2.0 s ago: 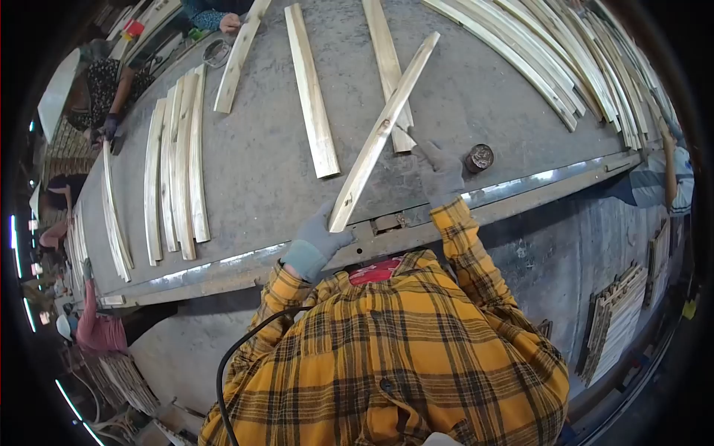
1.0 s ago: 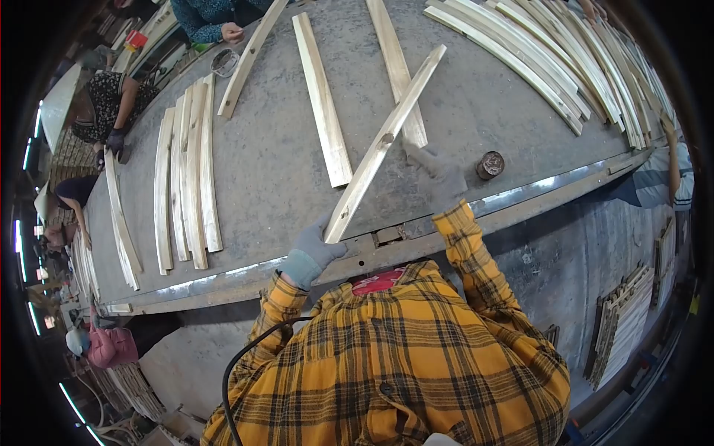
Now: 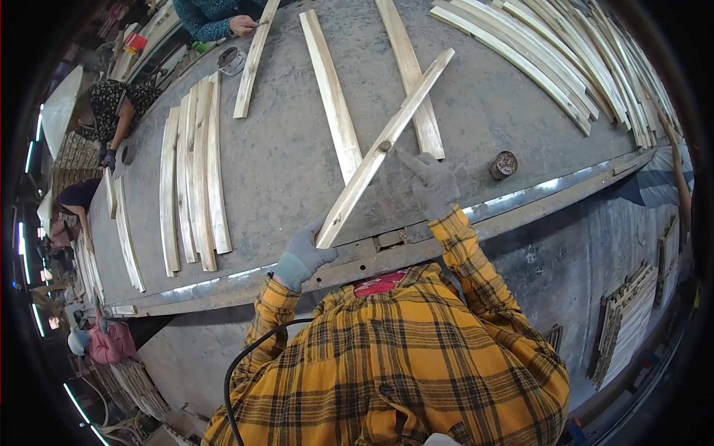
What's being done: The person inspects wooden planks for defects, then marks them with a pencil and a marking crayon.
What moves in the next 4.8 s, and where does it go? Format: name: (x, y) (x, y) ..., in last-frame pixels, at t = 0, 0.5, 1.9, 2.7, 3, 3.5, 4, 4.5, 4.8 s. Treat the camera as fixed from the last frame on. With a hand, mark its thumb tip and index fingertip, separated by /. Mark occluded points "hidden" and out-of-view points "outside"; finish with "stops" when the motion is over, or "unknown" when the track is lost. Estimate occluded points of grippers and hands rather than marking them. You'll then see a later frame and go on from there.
curved wooden plank with knot: (384, 145) (375, 151) (364, 154) (303, 167) (299, 180) (298, 183) (291, 181) stops
thin metal putty knife: (406, 157) (397, 165) (388, 187) (381, 165) (343, 124) (341, 124) (342, 121) (334, 125) (336, 123)
left hand: (336, 255)/(331, 218) (322, 252)/(311, 211) (293, 248)/(287, 211) (281, 246)/(307, 242) (280, 263)/(301, 256) (275, 267)/(296, 260) (272, 271)/(292, 265) (268, 267)/(285, 265) (267, 267)/(282, 265)
right hand: (421, 173)/(403, 148) (415, 181)/(400, 160) (398, 197)/(385, 182) (385, 176)/(382, 166) (358, 132)/(348, 120) (354, 131)/(338, 124) (345, 132)/(329, 113) (347, 134)/(329, 122) (353, 132)/(334, 118)

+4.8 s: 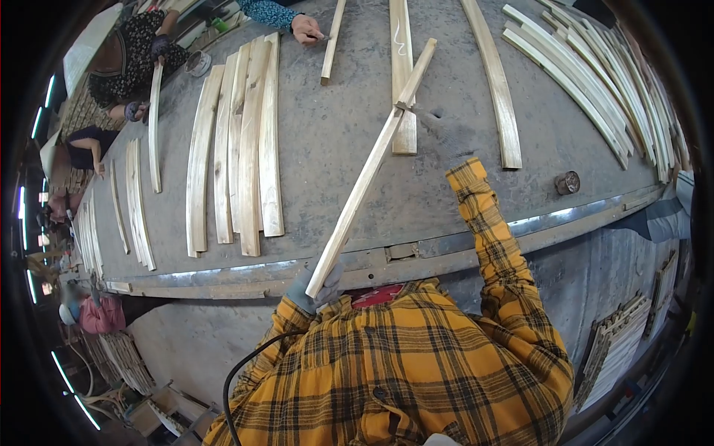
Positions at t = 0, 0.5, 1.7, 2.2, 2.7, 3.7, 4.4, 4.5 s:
curved wooden plank with knot: (371, 164) (371, 164) (369, 158) (372, 156) (374, 154) (351, 75) stops
thin metal putty knife: (417, 114) (419, 118) (420, 109) (426, 102) (430, 103) hidden (559, 200) hidden
small round tin of brown filler: (568, 183) (568, 183) (568, 183) (568, 183) (568, 183) (534, 171) (400, 152) (380, 139)
pale plank with knot near end: (576, 93) (576, 93) (576, 93) (576, 93) (576, 93) (576, 93) (492, 99) (470, 96)
right hand: (432, 126)/(417, 109) (430, 127)/(413, 112) (424, 122)/(416, 109) (437, 108)/(427, 94) (447, 126)/(428, 100) (504, 169)/(529, 163) (555, 189)/(560, 195) (583, 192)/(590, 197)

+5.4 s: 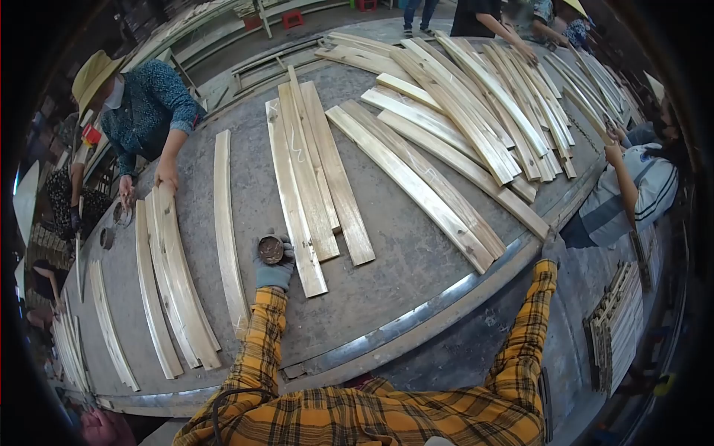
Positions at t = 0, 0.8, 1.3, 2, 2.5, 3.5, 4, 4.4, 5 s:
thin metal putty knife: hidden (426, 308) hidden hidden hidden (327, 222) (352, 209) (345, 204) (352, 203)
small round tin of brown filler: (271, 250) (315, 389) (383, 328) (327, 348) (344, 303) (395, 242) (408, 217) (409, 213) (423, 213)
long tan wooden plank: (469, 173) (427, 263) (447, 211) (432, 249) (432, 249) hidden hidden hidden hidden
pale curved wooden plank: (430, 125) (430, 125) (430, 125) (430, 125) (439, 166) (398, 182) stops
yellowish curved wooden plank: (430, 103) (430, 103) (430, 103) (430, 103) (431, 120) (429, 159) stops
knotty chalk-marked plank: hidden hidden hidden (410, 83) (410, 83) (410, 83) (410, 83) (413, 97) (387, 146)
knotty chalk-marked plank: hidden hidden hidden hidden hidden (418, 75) (418, 92) (447, 79) (443, 92)
left hand: (253, 238)/(271, 227) (329, 321)/(355, 328) (353, 283)/(387, 289) (296, 352)/(302, 332) (312, 306)/(318, 288) (355, 255)/(356, 238) (364, 238)/(376, 221) (358, 235)/(372, 217) (365, 235)/(380, 218)
right hand: (553, 227)/(550, 230) (410, 327)/(389, 311) (426, 190)/(424, 166) (439, 152)/(445, 137) (457, 146)/(477, 148) (468, 68)/(469, 53) (434, 88)/(440, 80) (451, 101)/(439, 104) (456, 121)/(454, 127)

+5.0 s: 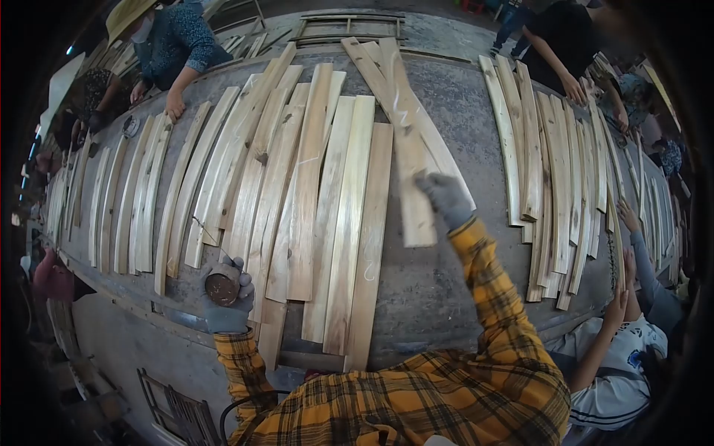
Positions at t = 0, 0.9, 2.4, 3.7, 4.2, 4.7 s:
thin metal putty knife: (209, 235) (202, 235) (156, 277) (133, 322) hidden hidden
small round tin of brown filler: (223, 287) (221, 293) (172, 309) (149, 353) (144, 375) (148, 384)
knotty chalk-marked plank: (409, 139) (300, 229) hidden hidden hidden hidden
knotty tan wooden plank: (419, 86) (400, 105) hidden hidden hidden hidden
left hand: (205, 266)/(226, 259) (203, 270)/(223, 261) (156, 300)/(169, 290) (139, 341)/(146, 330) (132, 364)/(142, 355) (134, 371)/(145, 367)
right hand: (414, 182)/(422, 185) (410, 177)/(429, 153) (285, 48)/(300, 44) (218, 270)/(207, 242) (236, 379)/(230, 366) (293, 350)/(283, 344)

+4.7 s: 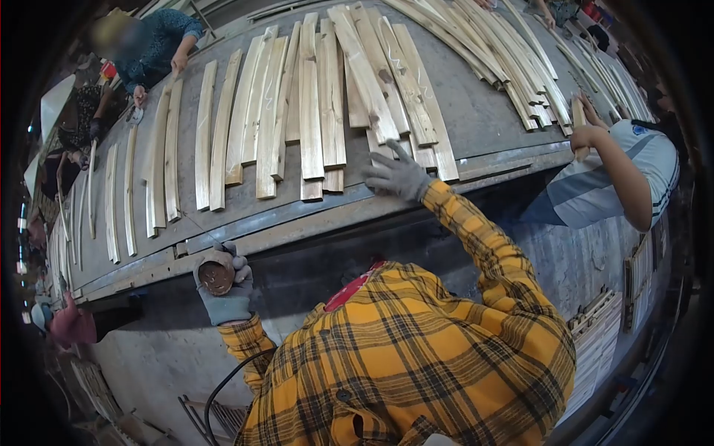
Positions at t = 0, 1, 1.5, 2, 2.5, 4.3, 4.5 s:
thin metal putty knife: hidden hidden (111, 291) (108, 295) hidden (121, 193) (85, 240)
small round tin of brown filler: (216, 274) (180, 306) (120, 319) (115, 322) (93, 281) (89, 266) (89, 259)
left hand: (197, 259)/(216, 243) (166, 293)/(176, 277) (115, 310)/(120, 301) (113, 315)/(116, 306) (90, 273)/(96, 264) (97, 266)/(97, 259) (94, 253)/(98, 252)
right hand: (380, 188)/(371, 180) (305, 196)/(296, 188) (189, 144)/(190, 135) (214, 122)/(221, 105) (128, 201)/(129, 188) (121, 205)/(127, 200) (86, 251)/(86, 233)

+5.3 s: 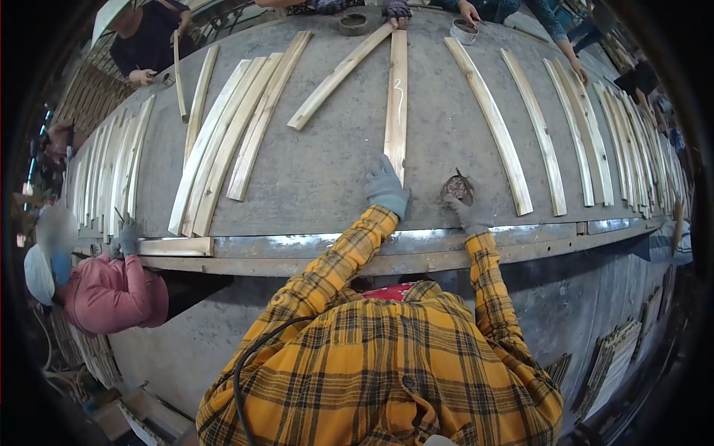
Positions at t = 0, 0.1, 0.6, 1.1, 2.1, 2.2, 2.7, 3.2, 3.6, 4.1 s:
thin metal putty knife: (460, 182) (476, 182) (400, 161) (352, 152) (350, 181) (351, 190) hidden hidden hidden hidden
wooden plank with chalk number 3: (397, 106) (392, 110) (326, 185) (308, 215) (307, 201) (317, 187) (493, 154) (633, 177) (631, 149) (631, 149)
left hand: (407, 190)/(378, 161) (396, 195)/(368, 167) (283, 287)/(270, 268) (277, 306)/(279, 296) (266, 306)/(268, 292) (272, 304)/(273, 287) (443, 259)/(440, 247) (542, 249)/(536, 242) (558, 224)/(552, 212) (557, 203)/(554, 187)
right hand: (454, 194)/(466, 177) (468, 192)/(482, 179) (403, 175)/(398, 160) (367, 167)/(350, 148) (348, 182)/(343, 164) (340, 198)/(347, 182) (472, 197)/(483, 182) (636, 201)/(635, 197) (624, 164)/(625, 168) (602, 183)/(604, 184)

